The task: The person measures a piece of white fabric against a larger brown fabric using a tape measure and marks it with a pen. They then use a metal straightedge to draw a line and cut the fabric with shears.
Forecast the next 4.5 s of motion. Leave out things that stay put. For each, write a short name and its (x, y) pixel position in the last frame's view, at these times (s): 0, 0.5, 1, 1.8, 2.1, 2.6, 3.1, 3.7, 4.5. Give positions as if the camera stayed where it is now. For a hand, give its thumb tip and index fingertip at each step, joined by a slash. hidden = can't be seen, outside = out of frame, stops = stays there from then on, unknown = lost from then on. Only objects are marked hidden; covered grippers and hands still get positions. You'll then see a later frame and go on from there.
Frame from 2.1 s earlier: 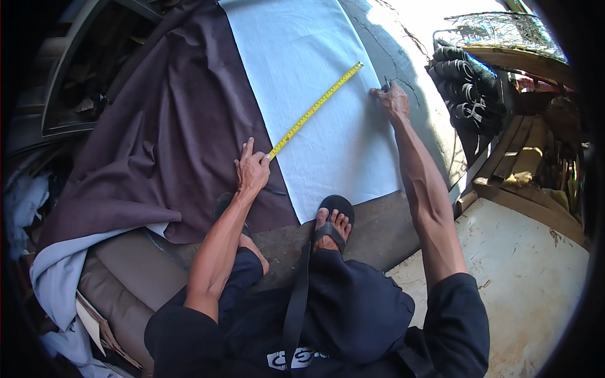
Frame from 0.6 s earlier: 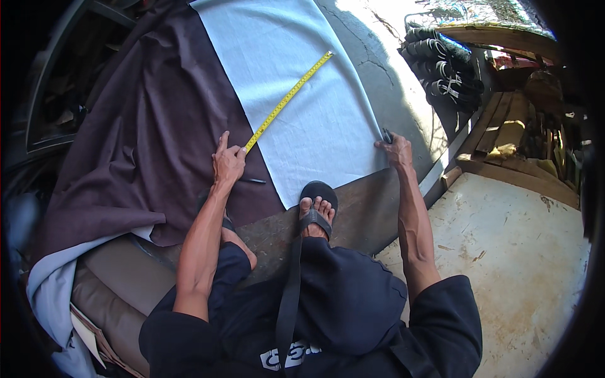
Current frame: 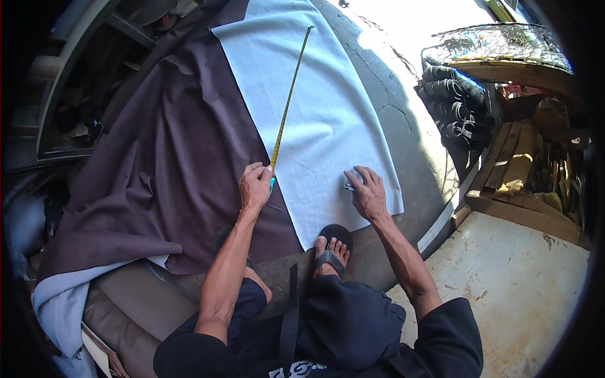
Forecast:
tape measure with yellow blade: (268, 180) (243, 83) (235, 71) (247, 176) (277, 244) (276, 239) (274, 235) (263, 192) (219, 89)
black marker pen: (350, 187) (339, 38) (338, 27) (367, 191) (394, 205) (387, 200) (391, 199) (393, 202) (382, 195)
white fabric: (314, 123) (313, 107) (315, 113) (307, 117) stops
left hand: (269, 169)/(270, 172) (240, 64)/(245, 70) (234, 51)/(237, 58) (247, 150)/(249, 158) (289, 238)/(285, 240) (287, 235)/(280, 237) (284, 232)/(278, 233) (275, 187)/(270, 189) (230, 84)/(225, 87)
right hand: (358, 185)/(350, 172) (331, 36)/(343, 35) (331, 30)/(340, 29) (369, 191)/(369, 169) (391, 206)/(400, 189) (384, 198)/(395, 187) (386, 196)/(396, 186) (390, 199)/(408, 186) (381, 198)/(392, 179)

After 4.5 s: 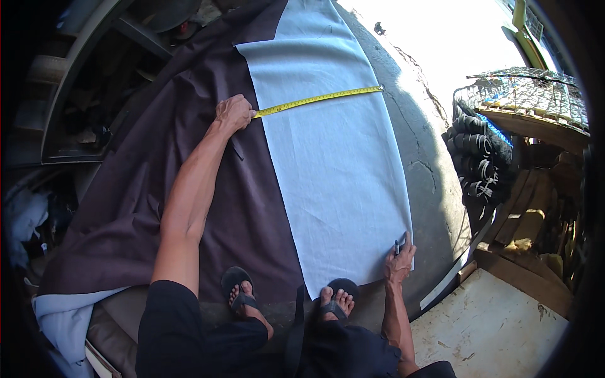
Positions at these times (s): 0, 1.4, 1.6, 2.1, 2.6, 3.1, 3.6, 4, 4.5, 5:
tape measure with yellow blade: (243, 115) (323, 69) (324, 73) (322, 81) (335, 88) (339, 91) (328, 78) (294, 32) (295, 32) (328, 37)
black marker pen: (397, 248) (389, 282) (390, 282) (360, 139) (301, 6) outside (364, 38) (345, 32) (349, 53) (394, 220)
white fabric: (333, 156) (333, 156) (333, 156) (333, 156) (333, 156) (315, 94) (319, 120) (316, 116) (309, 121) (309, 121)
left hand: (255, 111)/(250, 113) (325, 80)/(325, 73) (325, 79)/(325, 74) (330, 81)/(328, 86) (348, 95)/(344, 97) (354, 97)/(353, 101) (335, 81)/(334, 84) (302, 38)/(299, 36) (303, 38)/(300, 36) (330, 48)/(331, 46)
right hand: (396, 250)/(410, 232) (381, 277)/(381, 284) (382, 277)/(382, 284) (388, 270)/(396, 271) (307, 14)/outside outside (353, 43)/(359, 40) (343, 35)/(342, 32) (341, 53)/(348, 54) (382, 215)/(391, 215)

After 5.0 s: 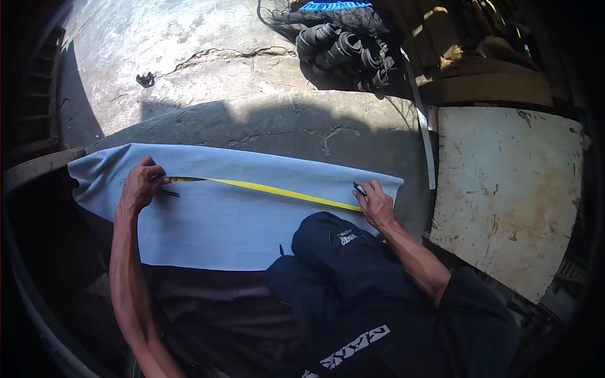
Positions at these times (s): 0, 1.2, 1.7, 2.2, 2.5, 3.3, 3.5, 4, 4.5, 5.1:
tape measure with yellow blade: (153, 179) (191, 164) (147, 160) (147, 155) (148, 152) (139, 148) (138, 148) (151, 155) (148, 241) (146, 236)
black marker pen: (360, 190) (384, 200) (390, 200) (304, 170) (216, 154) (215, 155) (215, 155) (245, 168) (340, 207) (327, 247)
left hand: (167, 182)/(164, 178) (202, 165)/(194, 162) (156, 160)/(148, 157) (158, 156)/(151, 153) (160, 154)/(154, 147) (160, 152)/(154, 146) (160, 153)/(154, 146) (163, 160)/(156, 156) (160, 239)/(153, 236) (156, 234)/(149, 231)
right hand: (352, 199)/(355, 188) (381, 207)/(390, 192) (388, 208)/(395, 190) (294, 155)/(288, 168) (198, 159)/(200, 157) (197, 156)/(198, 151) (197, 155)/(198, 151) (229, 167)/(224, 154) (325, 206)/(325, 201) (328, 251)/(323, 247)

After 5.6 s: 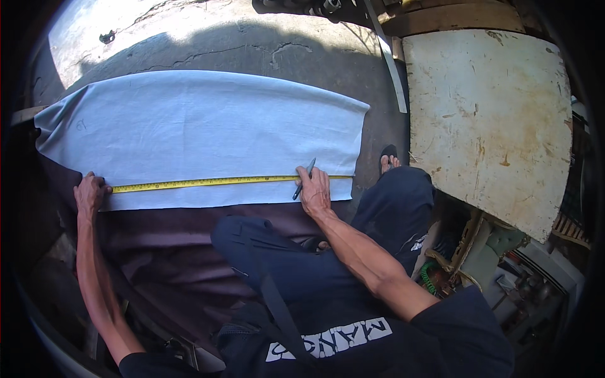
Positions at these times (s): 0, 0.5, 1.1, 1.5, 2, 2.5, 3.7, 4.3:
tape measure with yellow blade: (96, 190) (99, 192) (105, 187) (106, 189) (101, 188) (100, 184) (212, 291) (239, 277)
black marker pen: (304, 179) (308, 185) (282, 169) (158, 189) (150, 183) (151, 179) (393, 86) (256, 264)
long metal straightedge: (387, 52) (387, 52) (387, 52) (387, 52) (387, 52) (387, 52) (377, 32) outside
left hand: (107, 188)/(101, 190) (110, 191)/(103, 190) (109, 192)/(104, 187) (113, 187)/(111, 181) (111, 180)/(111, 177) (114, 180)/(111, 176) (215, 283)/(201, 285) (214, 106)/(186, 70)
right hand: (299, 183)/(298, 172) (303, 188)/(304, 172) (263, 169)/(264, 153) (142, 193)/(141, 186) (140, 190)/(141, 180) (141, 186)/(141, 177) (385, 87)/(394, 88) (239, 285)/(231, 248)

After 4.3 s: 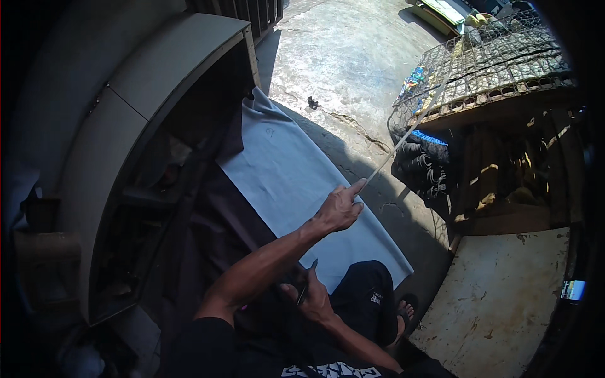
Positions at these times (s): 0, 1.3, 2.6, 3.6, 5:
black marker pen: (307, 283) (322, 176) (263, 193) (313, 155) (399, 298)
long metal straightedge: (399, 145) (286, 184) (287, 185) (289, 184) (427, 218)
left hand: (357, 204)/(358, 180) (270, 211)/(262, 200) (290, 217)/(275, 198) (290, 216)/(280, 198) (386, 282)/(382, 279)
right hand: (287, 284)/(302, 266) (309, 177)/(316, 168) (255, 195)/(258, 197) (308, 158)/(312, 159) (376, 348)/(374, 346)

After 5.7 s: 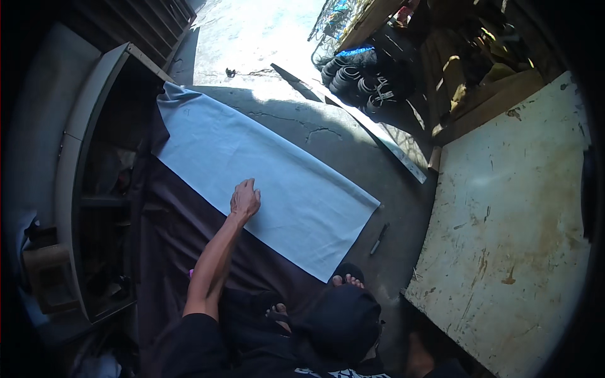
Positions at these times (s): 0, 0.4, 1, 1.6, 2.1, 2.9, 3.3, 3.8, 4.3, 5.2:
orange-handled shears: hidden hidden hidden (385, 296) (369, 297) (352, 297) (352, 295) (350, 291) (345, 288) (324, 275)
left hand: (259, 191)/(253, 181) (350, 246)/(350, 228) (319, 258)/(317, 248) (296, 271)/(295, 265) (317, 282)/(310, 273) (327, 288)/(326, 289) stops
right hand: (411, 326)/(412, 327) (409, 323)/(409, 322) (393, 314)/(392, 311) (383, 293)/(386, 291) (363, 301)/(373, 296) (346, 303)/(356, 296) (346, 302)/(353, 295) (345, 298)/(350, 291) (336, 293)/(344, 288) (314, 280)/(326, 277)

